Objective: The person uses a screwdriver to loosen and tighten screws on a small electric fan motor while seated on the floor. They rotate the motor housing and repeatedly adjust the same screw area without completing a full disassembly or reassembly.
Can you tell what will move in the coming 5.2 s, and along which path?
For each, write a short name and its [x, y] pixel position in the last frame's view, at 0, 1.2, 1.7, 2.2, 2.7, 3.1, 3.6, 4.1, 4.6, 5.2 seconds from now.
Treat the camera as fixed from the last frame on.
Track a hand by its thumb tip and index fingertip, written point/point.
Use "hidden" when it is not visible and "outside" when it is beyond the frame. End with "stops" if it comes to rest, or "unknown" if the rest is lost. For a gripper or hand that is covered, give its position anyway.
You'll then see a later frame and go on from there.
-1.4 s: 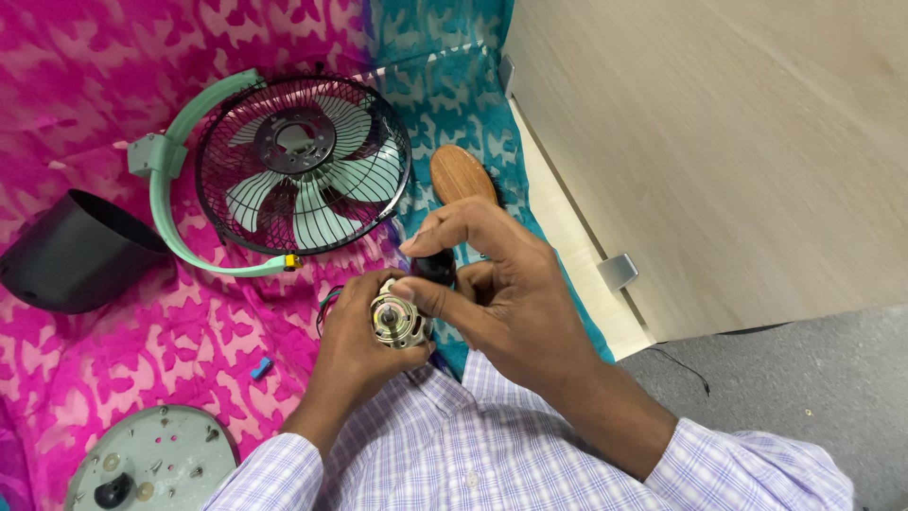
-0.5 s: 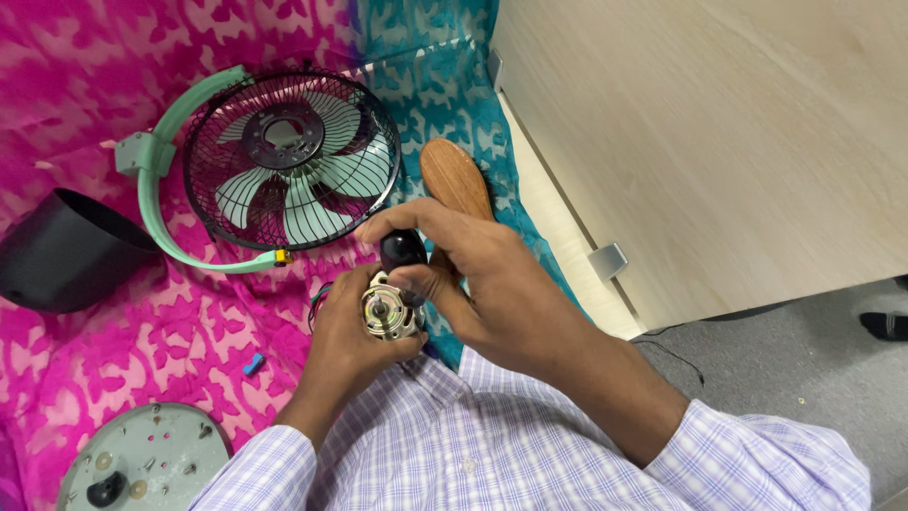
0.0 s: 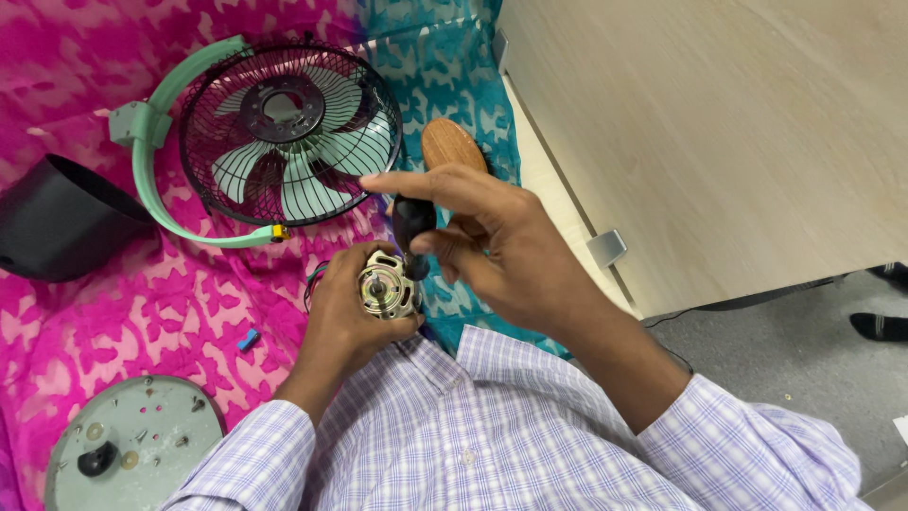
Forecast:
black-handled screwdriver: [414, 236] [415, 255] [419, 244] [425, 244] [413, 238] [442, 242] [440, 259] [418, 249] [404, 265] [403, 263]
right hand: [418, 250]/[369, 186] [391, 297]/[372, 262] [437, 270]/[387, 238] [407, 253]/[362, 193] [416, 238]/[379, 205] [442, 262]/[409, 227] [437, 289]/[386, 220] [421, 271]/[390, 241] [410, 291]/[382, 257] [393, 299]/[360, 257]

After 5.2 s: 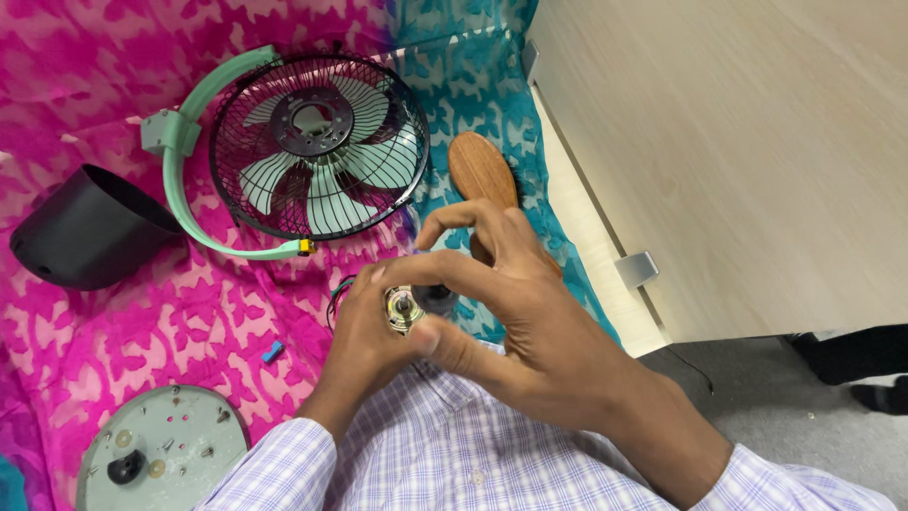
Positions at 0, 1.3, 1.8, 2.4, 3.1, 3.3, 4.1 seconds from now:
black-handled screwdriver: [436, 297] [466, 277] [473, 263] [458, 271] [456, 274] [452, 273] [477, 267]
right hand: [424, 333]/[393, 289] [439, 289]/[419, 253] [471, 277]/[448, 198] [457, 296]/[418, 212] [432, 323]/[431, 244] [431, 296]/[422, 254] [453, 294]/[443, 252]

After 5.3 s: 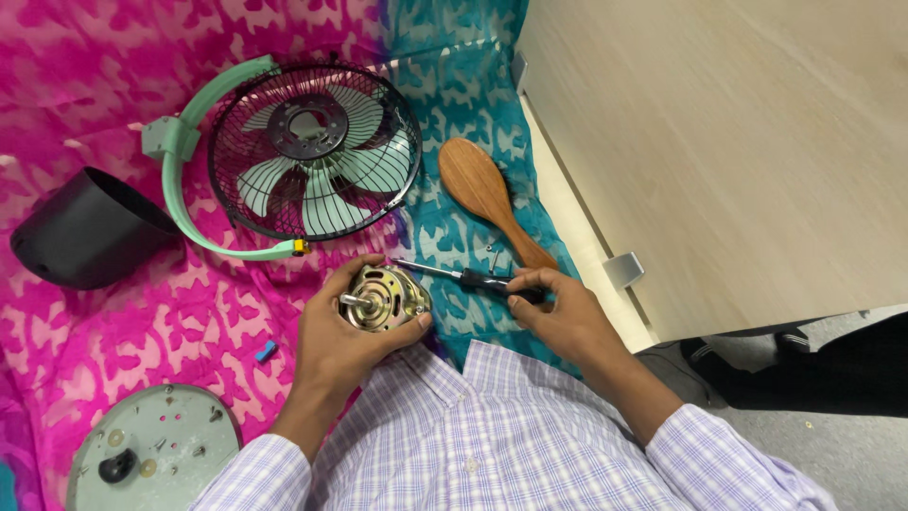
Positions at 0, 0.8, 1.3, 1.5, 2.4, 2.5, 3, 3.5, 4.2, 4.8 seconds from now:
small metal fan motor: [384, 301] [401, 319] [400, 314] [395, 315] [387, 320] stops
left hand: [427, 322]/[388, 260] [422, 323]/[385, 278] [418, 309]/[363, 288] [386, 303]/[362, 291] [373, 312]/[350, 306] [375, 313]/[351, 309] [367, 314]/[361, 291] stops
right hand: [510, 304]/[511, 296] [454, 324]/[450, 328] [446, 324]/[444, 315] [434, 318]/[435, 299] [427, 312]/[424, 292] [422, 317]/[416, 297] [428, 328]/[421, 317] [426, 300]/[417, 288] [412, 297]/[409, 290] [393, 282]/[398, 289]

